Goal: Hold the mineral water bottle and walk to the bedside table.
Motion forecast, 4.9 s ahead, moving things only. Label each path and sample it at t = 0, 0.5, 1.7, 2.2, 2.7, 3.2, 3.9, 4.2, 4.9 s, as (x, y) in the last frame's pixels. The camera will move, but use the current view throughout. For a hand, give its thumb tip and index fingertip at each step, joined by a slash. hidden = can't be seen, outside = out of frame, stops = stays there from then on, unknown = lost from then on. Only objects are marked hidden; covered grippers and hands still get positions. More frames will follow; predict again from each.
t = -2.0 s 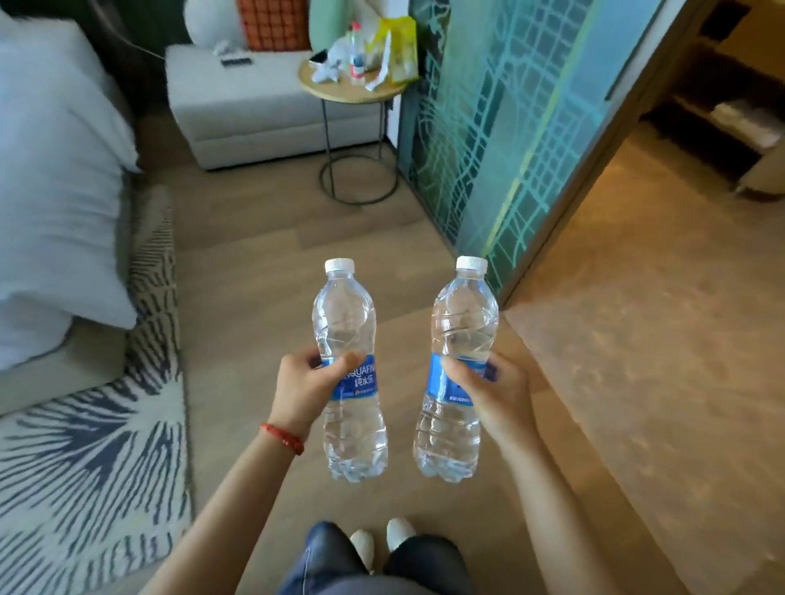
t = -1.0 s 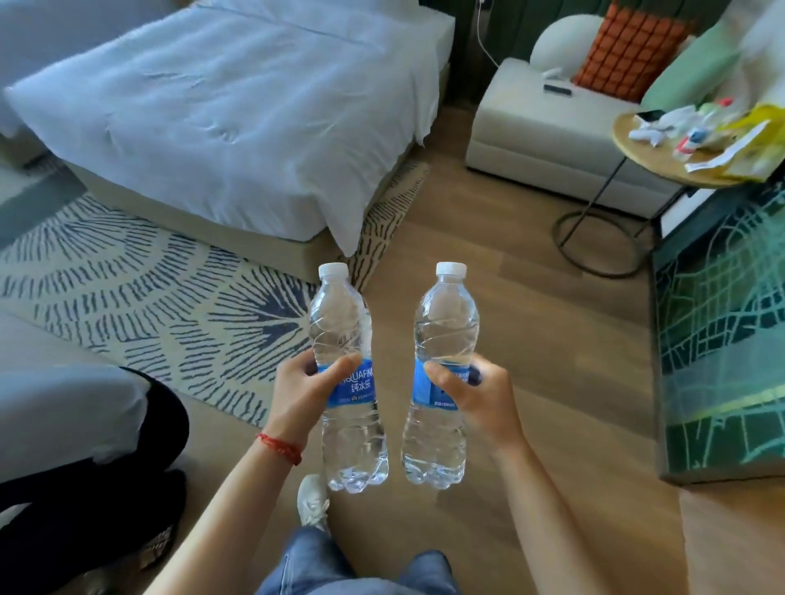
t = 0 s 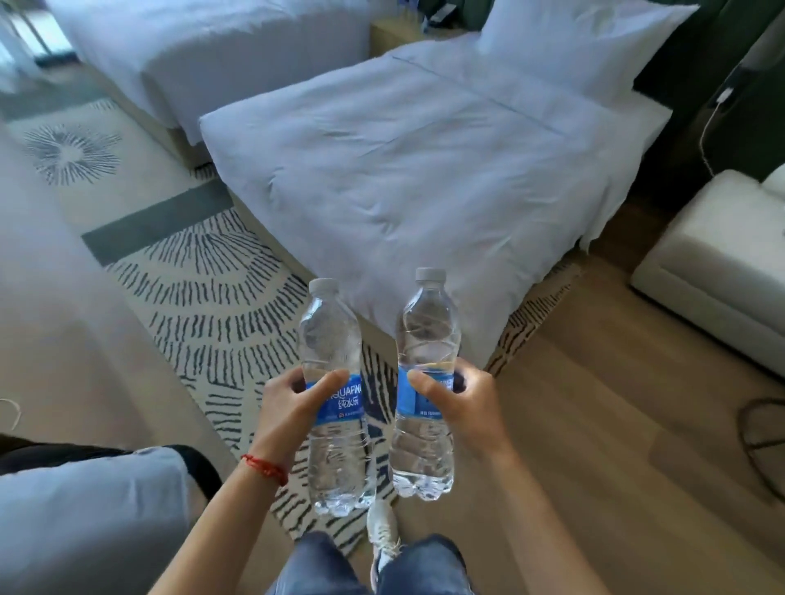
clear water bottle with blue label: (335, 399) (253, 262) (99, 61) (55, 20) outside outside outside outside outside
clear water bottle with blue label: (427, 386) (315, 238) (156, 55) (111, 23) outside outside outside outside outside
left hand: (347, 372)/(336, 388) (259, 245)/(256, 252) (102, 51)/(101, 54) (60, 12)/(58, 14) outside outside outside outside outside
right hand: (409, 376)/(412, 369) (302, 228)/(311, 235) (147, 52)/(154, 53) (102, 15)/(112, 26) outside outside outside outside outside

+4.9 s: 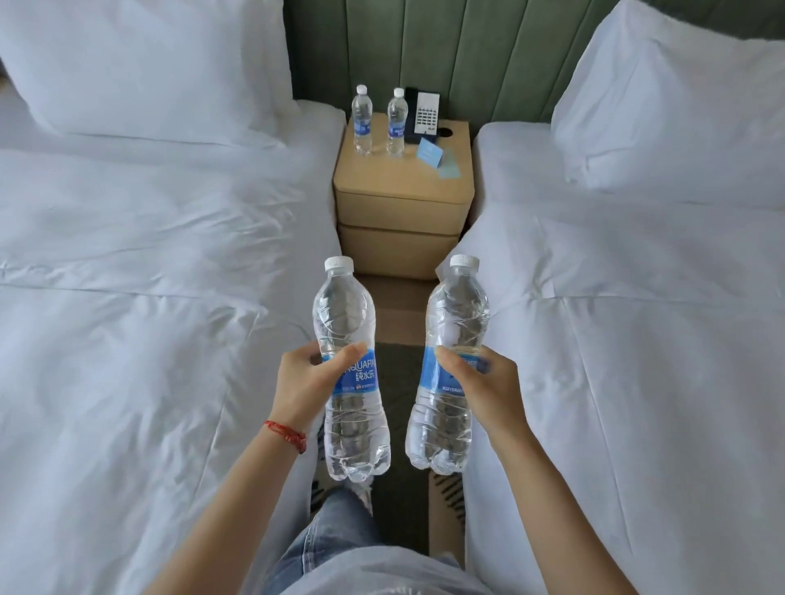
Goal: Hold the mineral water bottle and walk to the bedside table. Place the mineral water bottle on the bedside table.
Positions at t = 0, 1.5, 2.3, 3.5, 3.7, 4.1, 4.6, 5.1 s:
clear water bottle with blue label: (350, 372) (360, 95) (365, 128) (367, 147) (369, 141) stops
clear water bottle with blue label: (450, 368) (405, 97) (408, 130) (407, 149) stops
left hand: (362, 342)/(359, 351) (368, 91)/(362, 88) (375, 128)/(364, 122) (375, 145)/(364, 142) (375, 140)/(365, 134) (379, 137)/(372, 127) (380, 115)/(370, 110) (369, 85)/(360, 77)
right hand: (437, 349)/(444, 354) (397, 99)/(402, 94) (396, 134)/(409, 130) (396, 152)/(410, 148) (394, 151)/(408, 145) (395, 142)/(408, 137) (407, 112)/(416, 109) (398, 92)/(407, 88)

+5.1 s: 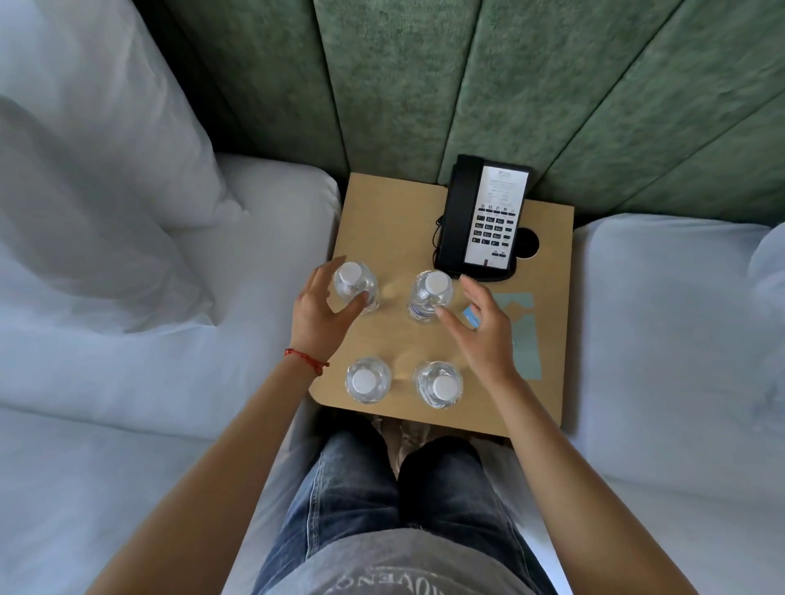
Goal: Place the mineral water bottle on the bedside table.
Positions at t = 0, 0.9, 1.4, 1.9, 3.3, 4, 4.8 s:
clear water bottle with blue label: (357, 286) (356, 279) (367, 213) (378, 191) (378, 193) stops
clear water bottle with blue label: (430, 296) (429, 290) (424, 230) (424, 201) stops
left hand: (365, 292)/(344, 259) (358, 271)/(348, 247) (368, 200)/(359, 179) (380, 178)/(374, 159) (381, 174)/(375, 159) (384, 176)/(373, 161) (384, 175)/(369, 165)
right hand: (435, 309)/(458, 276) (421, 281)/(438, 261) (419, 214)/(434, 201) (419, 179)/(430, 167) (417, 178)/(422, 160) (417, 184)/(421, 166) (421, 189)/(428, 165)

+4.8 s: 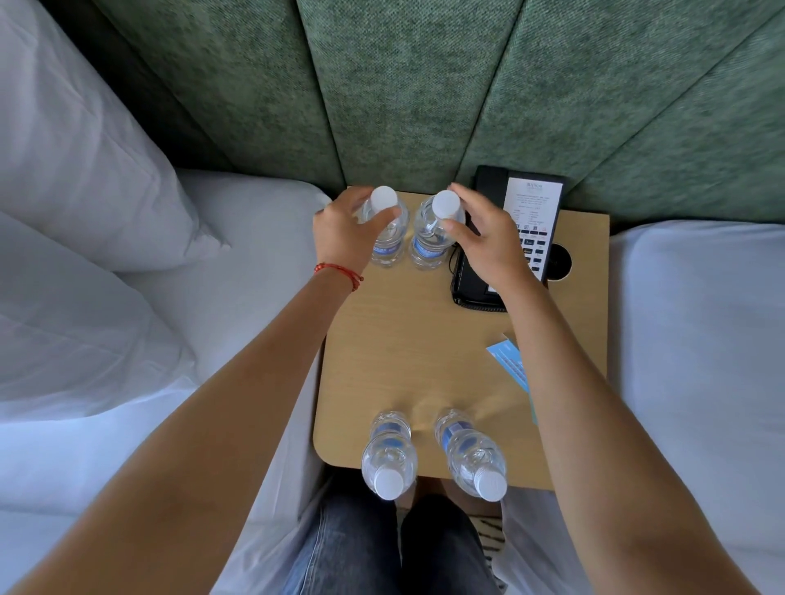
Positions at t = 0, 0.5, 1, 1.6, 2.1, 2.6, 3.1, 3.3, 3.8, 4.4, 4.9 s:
clear water bottle with blue label: (389, 454) (389, 454) (389, 454) (389, 447) (374, 386) (371, 294) (378, 271) stops
clear water bottle with blue label: (470, 453) (470, 453) (470, 453) (469, 451) (453, 394) (436, 294) (431, 275) stops
left hand: (395, 209)/(375, 195) (404, 325)/(384, 292) (402, 475)/(392, 435) (400, 483)/(384, 436) (380, 399)/(364, 367) (376, 295)/(361, 265) (384, 269)/(371, 242) (387, 271)/(374, 242) (388, 272)/(377, 244) stops
right hand: (442, 223)/(449, 190) (467, 309)/(474, 271) (478, 485)/(482, 436) (471, 491)/(481, 449) (456, 409)/(468, 377) (434, 292)/(450, 267) (426, 268)/(441, 247) (423, 273)/(439, 249) stops

